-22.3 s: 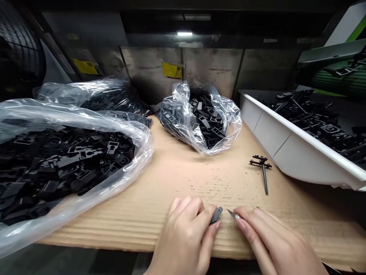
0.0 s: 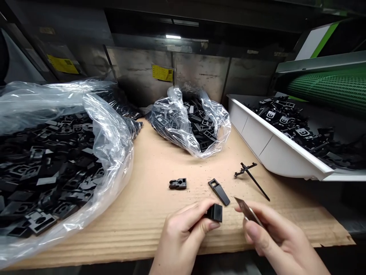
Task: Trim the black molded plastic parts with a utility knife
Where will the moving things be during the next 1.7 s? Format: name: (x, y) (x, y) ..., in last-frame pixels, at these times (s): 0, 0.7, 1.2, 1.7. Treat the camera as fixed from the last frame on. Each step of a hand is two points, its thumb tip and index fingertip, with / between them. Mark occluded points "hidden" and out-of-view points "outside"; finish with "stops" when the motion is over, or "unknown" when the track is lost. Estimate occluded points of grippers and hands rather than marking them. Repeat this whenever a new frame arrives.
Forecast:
utility knife: (250, 215) (245, 223) (236, 219) (236, 219)
blocky black plastic part: (214, 213) (215, 222) (211, 218) (215, 226)
left hand: (216, 218)/(225, 206) (219, 231)/(227, 215) (216, 220)/(222, 198) (222, 225)/(231, 230)
right hand: (237, 224)/(229, 209) (227, 228)/(222, 205) (216, 219)/(211, 202) (212, 220)/(210, 233)

